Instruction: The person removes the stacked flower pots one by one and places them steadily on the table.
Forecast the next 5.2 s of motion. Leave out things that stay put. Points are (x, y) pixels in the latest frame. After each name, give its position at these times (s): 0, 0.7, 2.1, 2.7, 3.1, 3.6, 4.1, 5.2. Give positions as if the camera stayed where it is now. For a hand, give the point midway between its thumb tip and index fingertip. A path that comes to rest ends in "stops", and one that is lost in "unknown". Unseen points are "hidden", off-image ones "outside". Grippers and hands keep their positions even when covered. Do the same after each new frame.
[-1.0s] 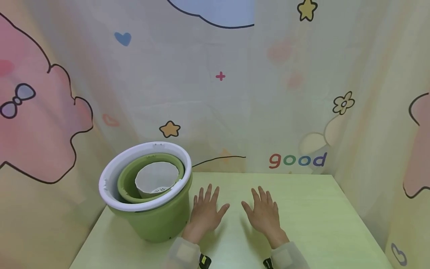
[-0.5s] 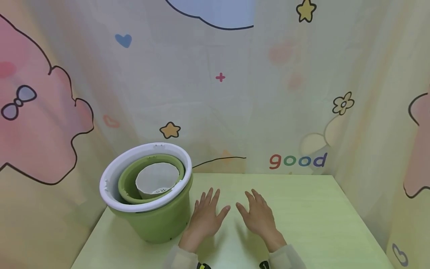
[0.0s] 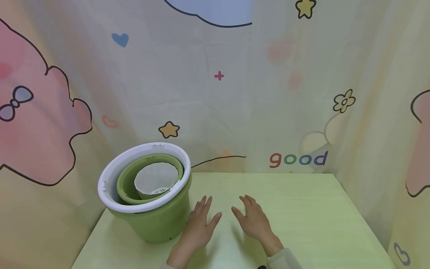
left hand: (218, 200) (213, 202) (168, 220) (143, 218) (120, 211) (113, 201) (115, 189) (120, 193)
right hand: (236, 198) (231, 198) (224, 196) (222, 194) (220, 194) (218, 193) (218, 192) (219, 183)

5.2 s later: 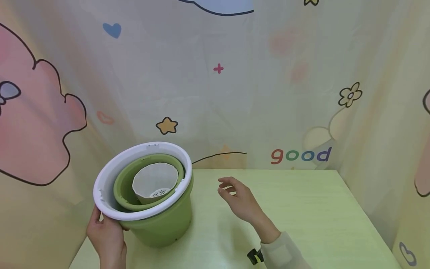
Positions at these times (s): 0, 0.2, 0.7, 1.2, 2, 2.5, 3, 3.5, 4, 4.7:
right hand: (219, 182) (216, 179) (209, 172) (202, 168) (179, 163) (167, 168) (162, 169) (159, 167) (160, 167) (162, 170)

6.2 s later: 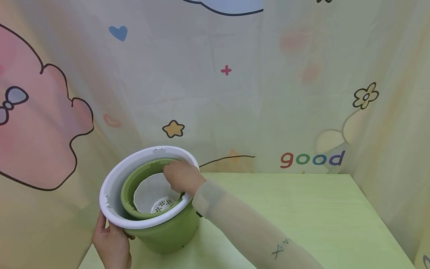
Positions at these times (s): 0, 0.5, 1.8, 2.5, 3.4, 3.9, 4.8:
small white faceted flower pot: (157, 194) (156, 196) (154, 192) (153, 189) (150, 185) (149, 181) (145, 174)
right hand: (176, 179) (175, 177) (174, 175) (175, 172) (175, 167) (173, 160) (171, 151)

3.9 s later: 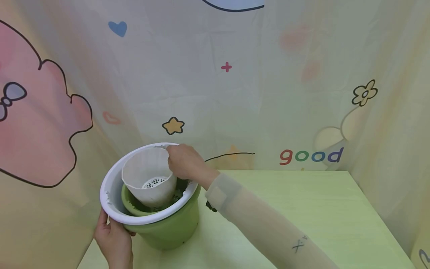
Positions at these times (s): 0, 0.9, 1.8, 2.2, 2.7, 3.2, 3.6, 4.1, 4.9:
small white faceted flower pot: (150, 178) (146, 171) (148, 157) (154, 153) (165, 145) (175, 138) (187, 129) (202, 123) (213, 129)
right hand: (174, 157) (171, 149) (174, 131) (181, 129) (189, 122) (200, 115) (212, 108) (226, 104) (236, 112)

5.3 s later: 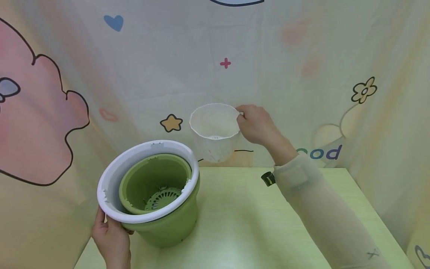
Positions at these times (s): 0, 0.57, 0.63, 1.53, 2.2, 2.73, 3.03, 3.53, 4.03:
small white faceted flower pot: (215, 132) (218, 139) (219, 140) (222, 148) (221, 153) (222, 156) (222, 158) (223, 161) (222, 164)
right hand: (236, 115) (239, 122) (239, 123) (241, 134) (240, 144) (240, 150) (240, 153) (240, 156) (240, 159)

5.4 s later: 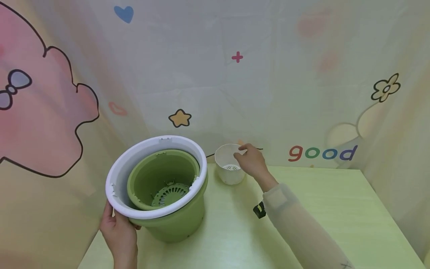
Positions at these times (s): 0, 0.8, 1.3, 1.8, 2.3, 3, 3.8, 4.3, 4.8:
right hand: (237, 150) (210, 144) (190, 150) (183, 156) (182, 161) (182, 160) (187, 163) (185, 158) (183, 155)

